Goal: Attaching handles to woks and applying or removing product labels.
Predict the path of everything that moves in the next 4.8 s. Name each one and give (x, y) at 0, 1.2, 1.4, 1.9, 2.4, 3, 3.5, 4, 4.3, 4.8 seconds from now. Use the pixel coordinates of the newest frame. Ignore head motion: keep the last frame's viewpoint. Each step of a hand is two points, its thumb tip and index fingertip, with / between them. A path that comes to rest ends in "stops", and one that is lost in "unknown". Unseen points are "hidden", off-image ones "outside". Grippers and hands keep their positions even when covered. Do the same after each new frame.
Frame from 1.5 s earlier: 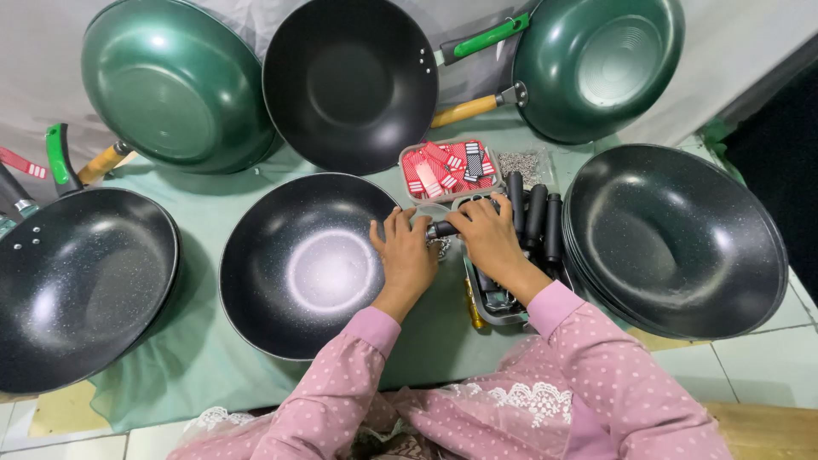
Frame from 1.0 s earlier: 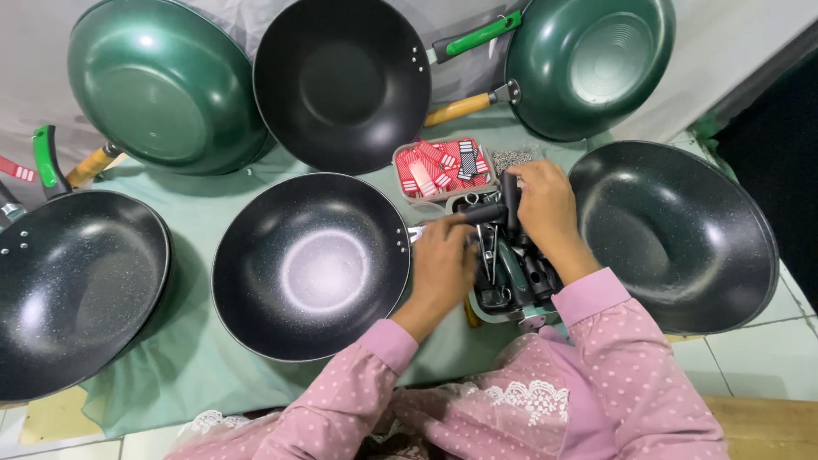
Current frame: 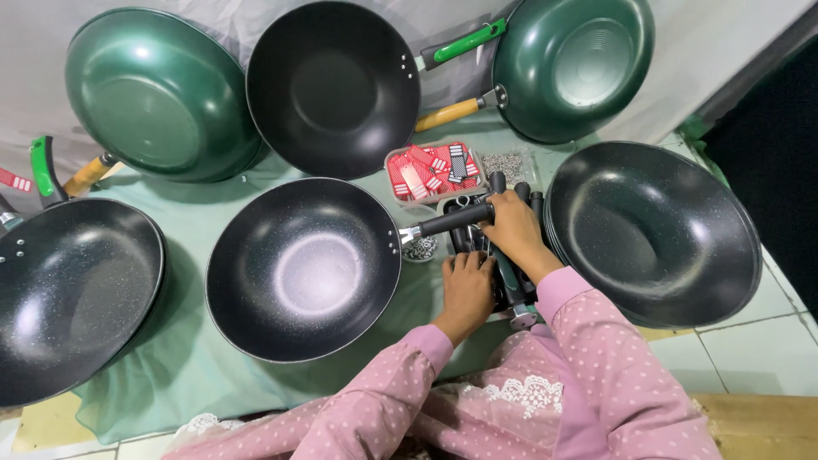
dark green handle end cap: hidden (419, 229) (393, 234) (361, 230) (402, 226) (323, 218) (326, 219) (332, 223) (324, 223) (335, 218)
long metal eye bolt: hidden (436, 221) (419, 226) (408, 224) (362, 216) (376, 218) (369, 217) (362, 218) (363, 214) (367, 221)
left hand: (487, 280)/(492, 259) (405, 245)/(405, 245) (378, 252)/(378, 250) (333, 227)/(327, 214) (382, 251)/(363, 225) (318, 222)/(303, 212) (311, 219)/(322, 224) (311, 221)/(327, 227) (308, 222)/(318, 227) (344, 232)/(316, 209)
right hand: (485, 224)/(490, 203) (427, 228)/(443, 198) (442, 209)/(439, 202) (439, 220)/(431, 216) (423, 218)/(414, 217) (431, 208)/(418, 209) (406, 206)/(395, 206) (379, 211)/(370, 211) (400, 200)/(389, 201) (405, 217)/(390, 218)

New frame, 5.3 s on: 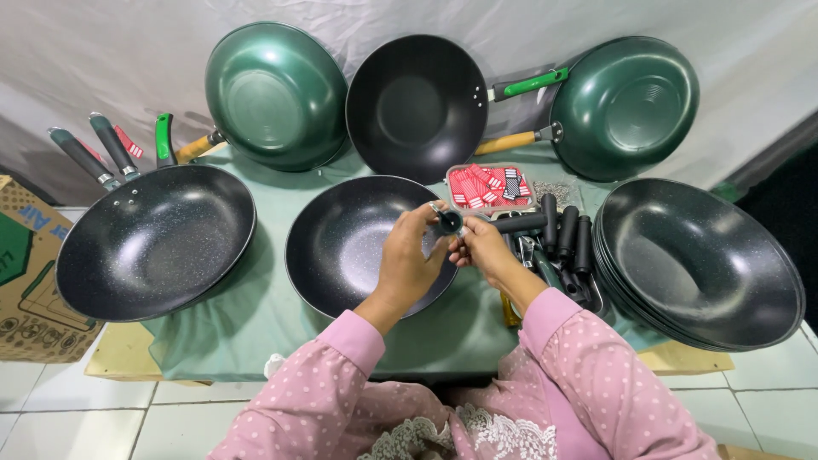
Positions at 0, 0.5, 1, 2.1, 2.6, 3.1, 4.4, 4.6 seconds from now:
dark green handle end cap: (449, 221) (455, 231) (438, 218) (399, 201) (439, 225) (444, 211) (407, 201) (410, 206)
long metal eye bolt: (458, 227) (437, 223) (414, 216) (427, 212) (416, 212) (419, 213) (430, 213) (428, 216)
left hand: (450, 238)/(439, 204) (440, 228)/(448, 205) (385, 218)/(362, 215) (379, 199)/(379, 190) (379, 193)/(371, 183) (372, 221)/(375, 218) (396, 202)/(390, 196) (400, 206)/(395, 197)
right hand: (464, 226)/(451, 227) (468, 221)/(455, 220) (468, 209)/(454, 206) (471, 216)/(456, 217) (461, 219)/(448, 221) (475, 198)/(464, 197) (470, 216)/(457, 219) (463, 217)/(449, 220)

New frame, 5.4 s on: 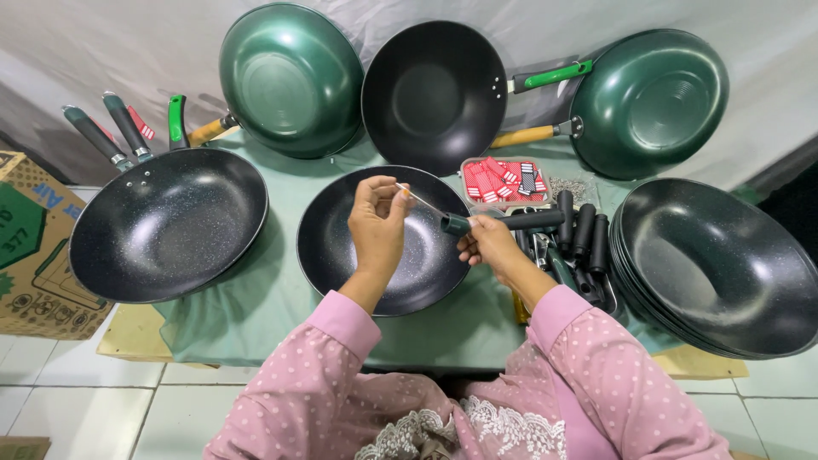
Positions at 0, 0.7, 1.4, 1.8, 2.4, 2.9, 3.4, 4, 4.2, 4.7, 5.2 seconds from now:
dark green handle end cap: (455, 225) (434, 210) (407, 200) (416, 192) (456, 218) (454, 220) (461, 218) (428, 207) (408, 210) (412, 209) (430, 201)
long metal eye bolt: (432, 208) (456, 206) (447, 202) (440, 206) (434, 201) (433, 204) (443, 203) (449, 205) (447, 205) (455, 206) (470, 201)
left hand: (402, 191)/(393, 181) (396, 215)/(398, 211) (392, 203)/(390, 200) (399, 189)/(389, 181) (411, 190)/(406, 175) (404, 186)/(403, 179) (421, 191)/(421, 184) (388, 209)/(390, 207) (389, 211)/(391, 208) (396, 211)/(395, 208) (420, 204)/(413, 196)
right hand: (473, 220)/(460, 225) (492, 190)/(486, 188) (502, 195)/(487, 190) (478, 216)/(465, 216) (475, 218)/(460, 223) (475, 218)/(460, 222) (476, 214)/(465, 222) (493, 192)/(486, 193) (497, 192)/(488, 192) (499, 197)/(494, 190) (522, 192)/(518, 185)

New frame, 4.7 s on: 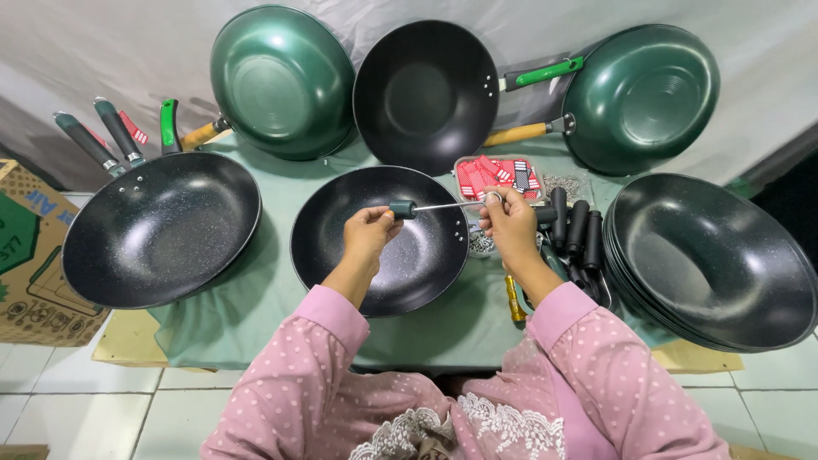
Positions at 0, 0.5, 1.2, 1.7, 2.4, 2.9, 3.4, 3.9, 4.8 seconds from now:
black speckled wok: (390, 244) (390, 244) (390, 244) (390, 244) (390, 247) (384, 246) (368, 242) stops
black handle grip: (544, 215) (544, 215) (544, 215) (544, 215) (544, 215) (544, 215) (544, 215) (544, 215) (535, 228)
dark green handle end cap: (403, 210) (420, 202) (527, 229) (585, 228) (652, 217) (579, 222) (558, 231) (559, 236) (560, 238)
long metal eye bolt: (446, 206) (460, 201) (568, 219) (618, 221) (655, 218) (603, 216) (584, 226) (582, 238) hidden
left hand: (387, 212)/(386, 209) (410, 205)/(403, 197) (512, 231)/(511, 225) (570, 233)/(576, 221) (512, 246)/(510, 223) (501, 245)/(504, 227) (487, 248)/(487, 229) (489, 249)/(489, 231) (474, 250)/(474, 233)
right hand: (490, 197)/(485, 190) (513, 191)/(509, 184) (563, 216)/(608, 199) (600, 216)/(655, 203) (669, 205)/(741, 201) (593, 206)/(632, 201) (565, 218)/(585, 207) (550, 246)/(564, 226) (558, 249)/(561, 229)

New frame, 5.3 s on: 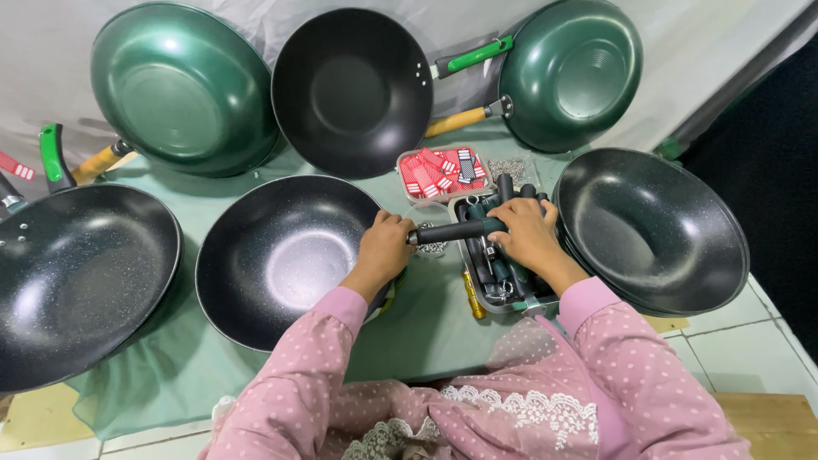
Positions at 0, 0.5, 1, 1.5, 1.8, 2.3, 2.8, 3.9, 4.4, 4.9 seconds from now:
right hand: (491, 238)/(493, 216) (491, 240)/(492, 216) (494, 241)/(494, 215) (491, 242)/(491, 212) (489, 236)/(489, 215) (490, 235)/(488, 214) (487, 236)/(486, 215) (522, 220)/(515, 209) (519, 218)/(513, 216) (518, 215)/(513, 216)

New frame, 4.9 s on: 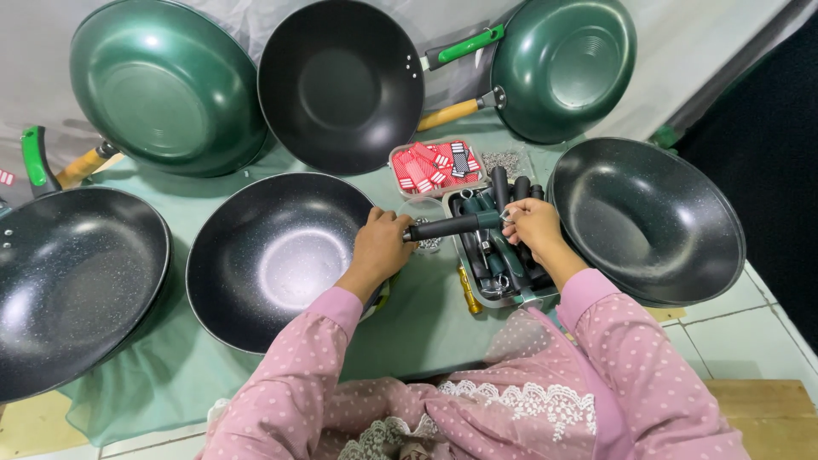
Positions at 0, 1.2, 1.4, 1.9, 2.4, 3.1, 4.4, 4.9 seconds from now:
right hand: (514, 208)/(509, 209) (510, 208)/(507, 207) (509, 210)/(505, 209) (501, 210)/(499, 216) (504, 210)/(505, 210) (504, 223)/(505, 211) (509, 211)/(506, 218) (509, 216)/(505, 212)

